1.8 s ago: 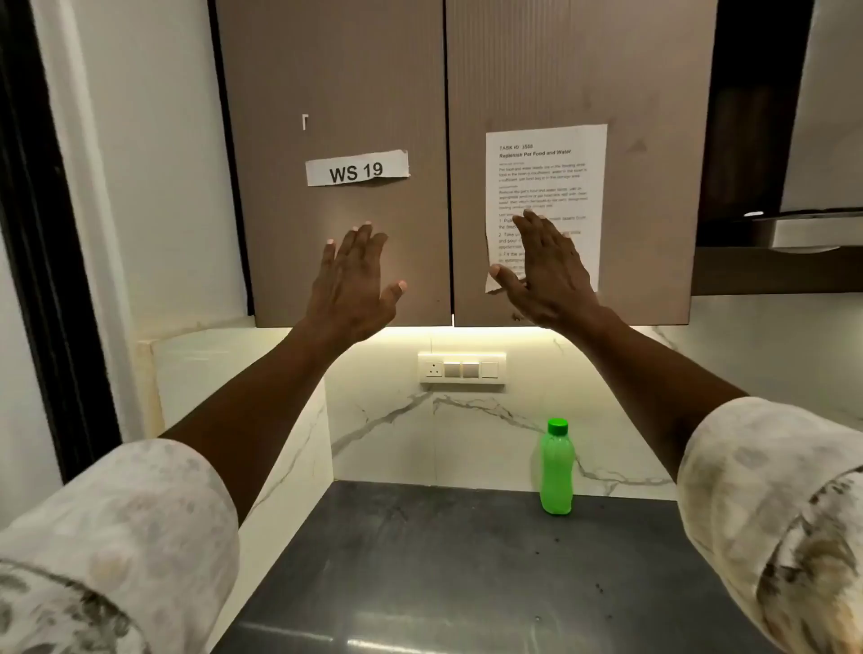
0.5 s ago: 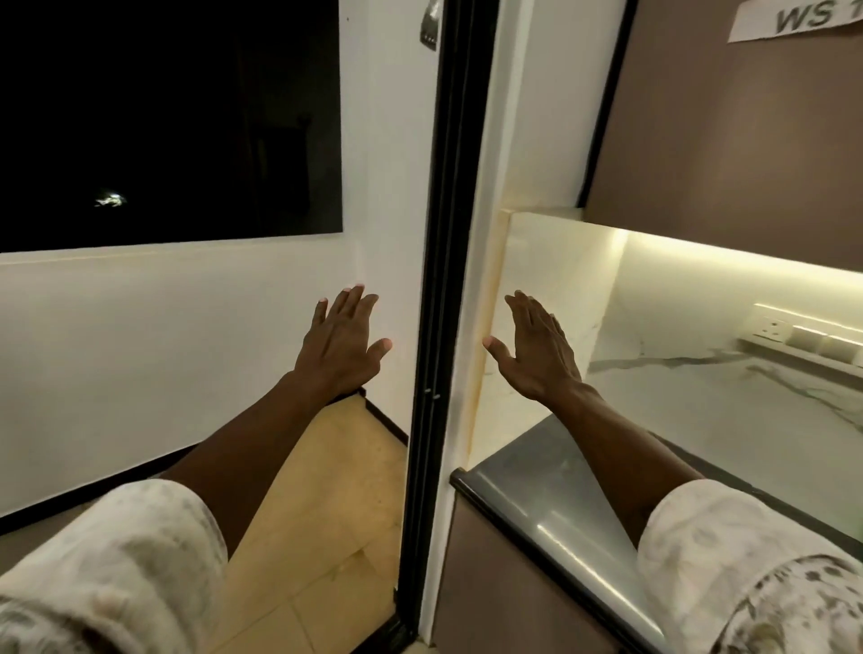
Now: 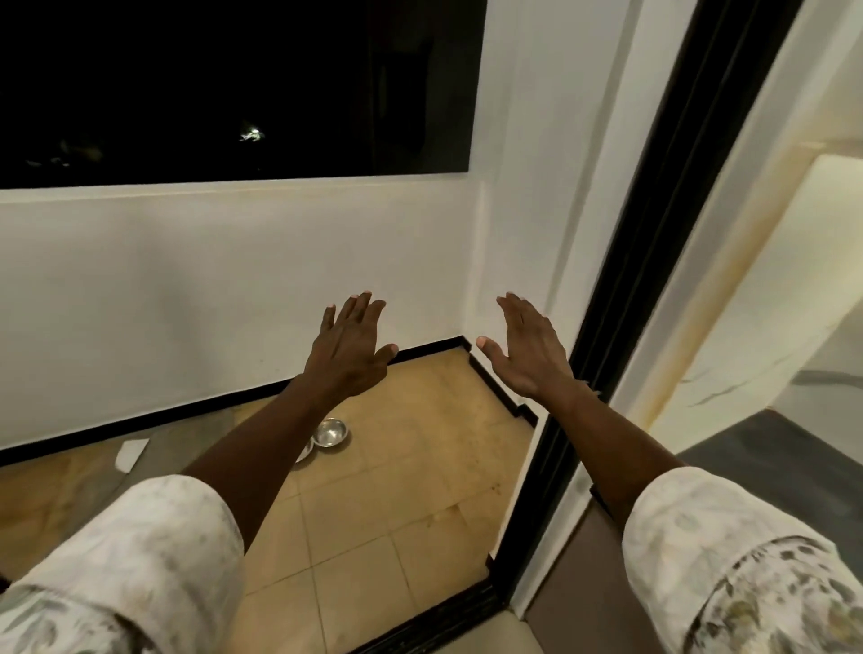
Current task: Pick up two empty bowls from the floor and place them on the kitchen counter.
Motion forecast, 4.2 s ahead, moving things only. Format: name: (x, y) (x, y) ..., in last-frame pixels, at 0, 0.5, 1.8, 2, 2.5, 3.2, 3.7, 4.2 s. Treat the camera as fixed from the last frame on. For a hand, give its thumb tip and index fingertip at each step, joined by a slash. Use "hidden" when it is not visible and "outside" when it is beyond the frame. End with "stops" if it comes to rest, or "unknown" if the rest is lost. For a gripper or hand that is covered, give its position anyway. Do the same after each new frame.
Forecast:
steel bowl: (302, 449) (302, 449) (302, 449) (302, 449) (302, 449) (293, 449) (285, 430) (272, 362)
steel bowl: (330, 433) (330, 433) (330, 433) (330, 433) (330, 433) (328, 434) (321, 415) (316, 342)
left hand: (392, 343)/(378, 298) (336, 321)/(317, 291) (268, 299)/(254, 288) (268, 315)/(253, 307) (276, 396)/(262, 399) (286, 455)/(283, 462) (283, 433)/(280, 439) (268, 368)/(264, 371)
right hand: (484, 335)/(506, 297) (399, 314)/(408, 287) (309, 295)/(315, 284) (310, 310)/(317, 302) (320, 384)/(325, 383) (338, 427)/(342, 424) (337, 413)/(341, 411) (336, 345)/(337, 345)

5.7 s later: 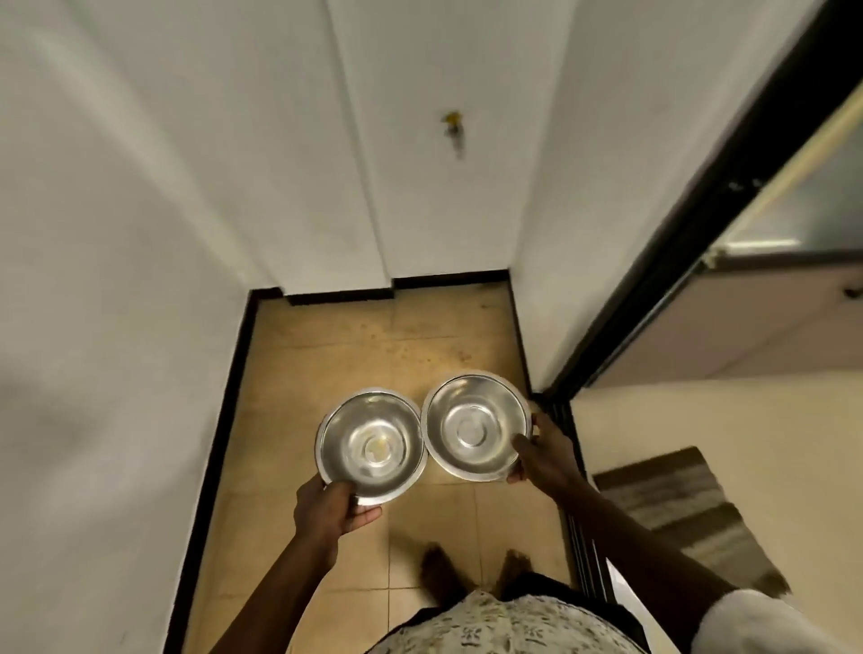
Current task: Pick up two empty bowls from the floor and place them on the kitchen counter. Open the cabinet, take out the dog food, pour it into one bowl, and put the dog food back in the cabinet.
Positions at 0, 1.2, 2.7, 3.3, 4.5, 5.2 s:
steel bowl: (371, 446) (841, 439) outside outside outside outside
steel bowl: (476, 426) outside outside outside outside outside
left hand: (364, 494)/(366, 471) (839, 450)/(838, 439) outside outside outside outside
right hand: (529, 446)/(529, 433) outside outside outside outside outside

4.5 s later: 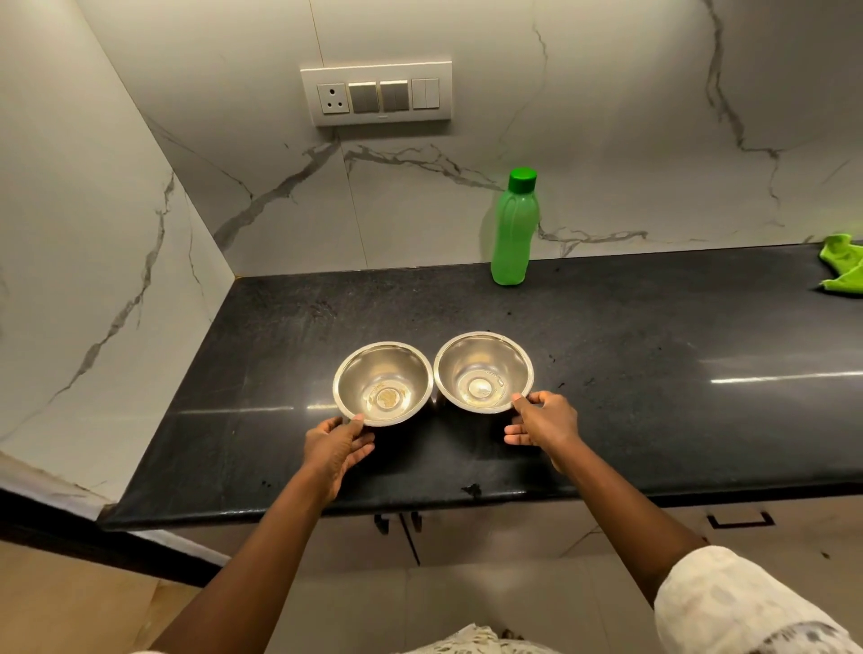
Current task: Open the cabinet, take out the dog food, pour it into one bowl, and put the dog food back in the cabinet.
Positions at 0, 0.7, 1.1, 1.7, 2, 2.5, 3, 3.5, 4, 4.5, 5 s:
left hand: (361, 421)/(346, 419) (354, 363)/(332, 341) (368, 201)/(338, 153) (389, 17)/outside outside outside outside unknown
right hand: (516, 398)/(523, 404) (446, 345)/(462, 339) (412, 190)/(440, 136) outside outside outside outside outside outside outside outside

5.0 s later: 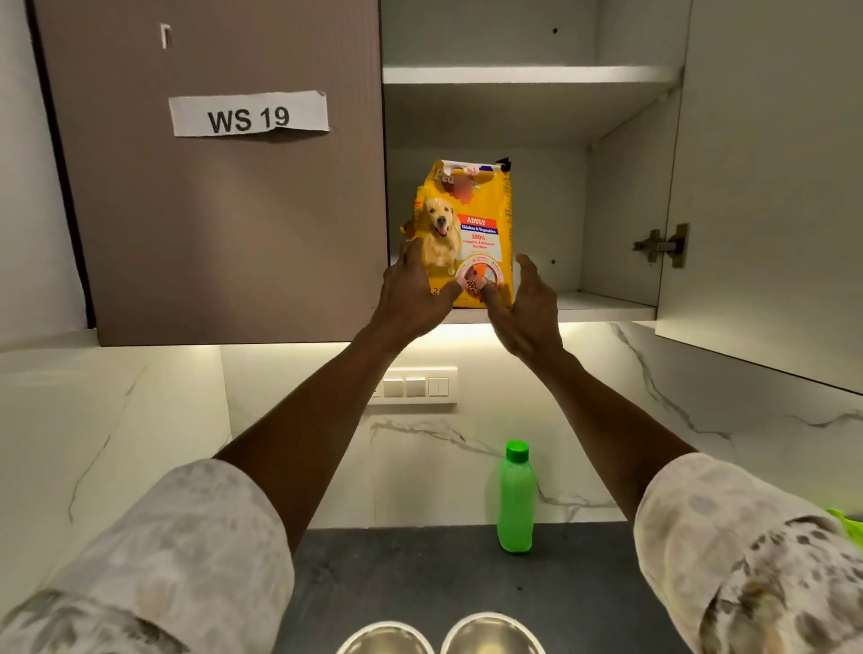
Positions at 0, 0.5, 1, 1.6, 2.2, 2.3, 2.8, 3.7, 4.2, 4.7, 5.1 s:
steel bowl: (386, 641) (386, 641) (386, 641) (386, 641) (386, 641) (386, 641) (386, 641) (393, 649) outside outside outside
yellow dog food bag: (462, 233) (460, 235) (480, 232) (484, 327) (472, 426) (470, 440) (478, 496) (461, 540) (468, 547) (476, 537) (474, 555)
left hand: (462, 280)/(430, 248) (448, 251)/(422, 260) (477, 267)/(451, 264) (482, 395)/(458, 361) (470, 491)/(446, 464) (460, 508)/(440, 479) outside outside/(361, 651) outside/(369, 649) outside outside
right hand: (482, 276)/(508, 257) (470, 269)/(503, 255) (495, 287)/(500, 275) (499, 410)/(503, 373) (488, 478)/(481, 456) (476, 491)/(473, 470) (494, 547)/(486, 524) (484, 573)/(481, 533) (490, 567)/(487, 525) (496, 563)/(493, 521) (499, 567)/(494, 524)

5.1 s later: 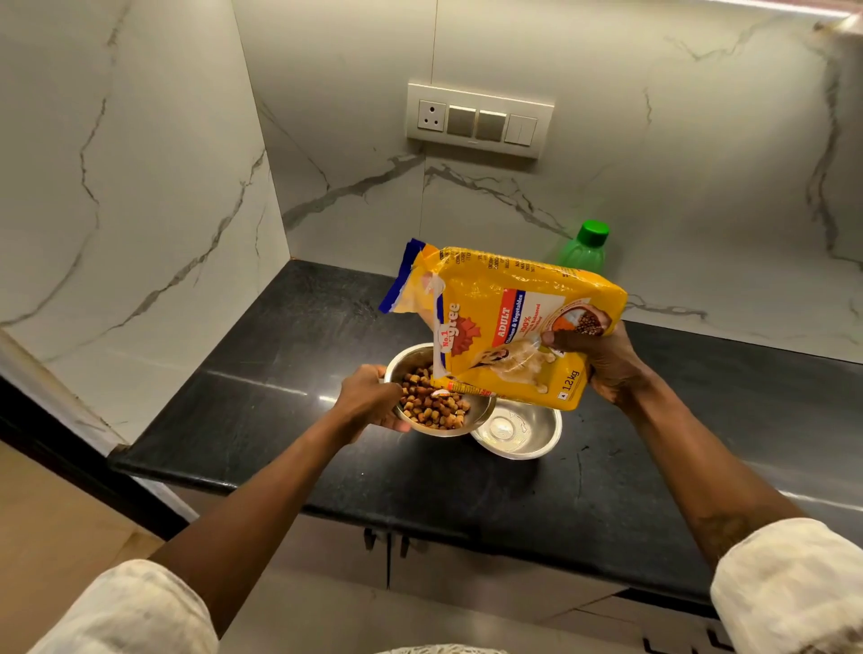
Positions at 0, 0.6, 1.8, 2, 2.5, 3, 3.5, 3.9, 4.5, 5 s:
steel bowl: (438, 391) (442, 393) (440, 402) (443, 402) (446, 401) (447, 395) (438, 395) (408, 396) (419, 397) (419, 397)
yellow dog food bag: (512, 325) (529, 316) (536, 320) (538, 318) (539, 324) (537, 325) (545, 326) (536, 313) (526, 313) (531, 221)
left hand: (398, 397)/(402, 385) (400, 397)/(405, 384) (397, 402)/(403, 388) (397, 402)/(403, 389) (401, 400)/(405, 387) (402, 394)/(407, 383) (392, 404)/(402, 393) (362, 411)/(373, 399) (367, 395)/(362, 382) (523, 324)/(506, 282)
right hand: (547, 341)/(552, 300) (560, 334)/(563, 291) (574, 332)/(578, 287) (576, 332)/(580, 287) (578, 336)/(582, 290) (571, 336)/(578, 289) (575, 346)/(578, 308) (562, 349)/(564, 320) (549, 352)/(550, 328) (553, 273)/(543, 254)

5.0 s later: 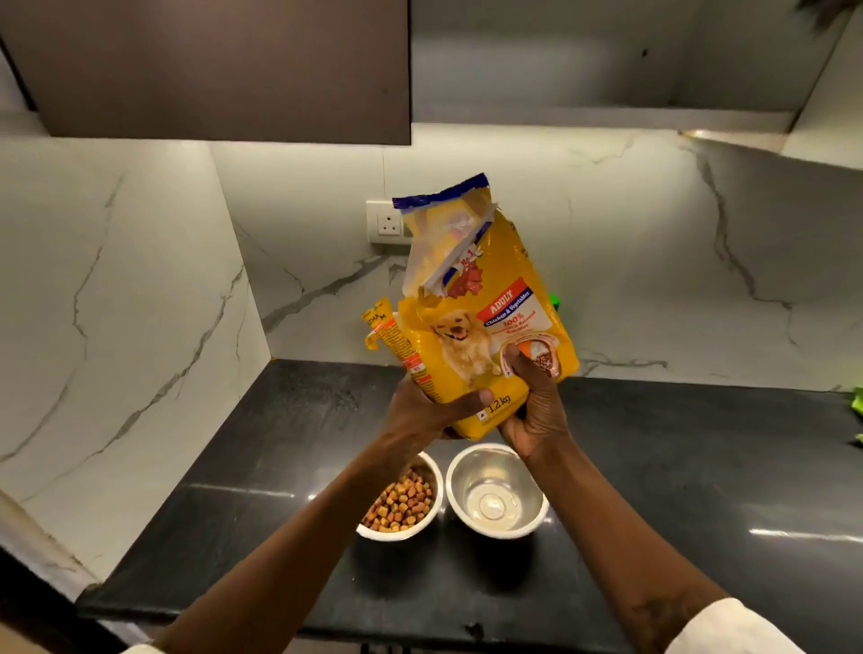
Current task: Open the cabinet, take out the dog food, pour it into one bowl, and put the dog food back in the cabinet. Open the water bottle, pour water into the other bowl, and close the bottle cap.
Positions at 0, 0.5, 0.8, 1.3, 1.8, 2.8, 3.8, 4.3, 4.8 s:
yellow dog food bag: (475, 310) (522, 99) outside outside outside outside hidden hidden hidden
green plastic water bottle: (554, 303) (554, 303) (554, 303) (554, 303) (554, 303) (554, 303) (554, 303) (550, 305) (501, 342)
left hand: (484, 400)/(465, 362) (489, 229)/(450, 173) (526, 54)/(484, 18) outside (530, 46)/(486, 20) (525, 226)/(514, 185) (542, 338)/(514, 312) (558, 343)/(515, 309) (503, 373)/(478, 323)
right hand: (505, 349)/(497, 332) (568, 207)/(591, 180) (617, 68)/(643, 62) (618, 15)/(641, 28) (614, 41)/(634, 50) (579, 221)/(600, 217) (528, 306)/(550, 293) (529, 289)/(542, 282) (502, 324)/(501, 303)

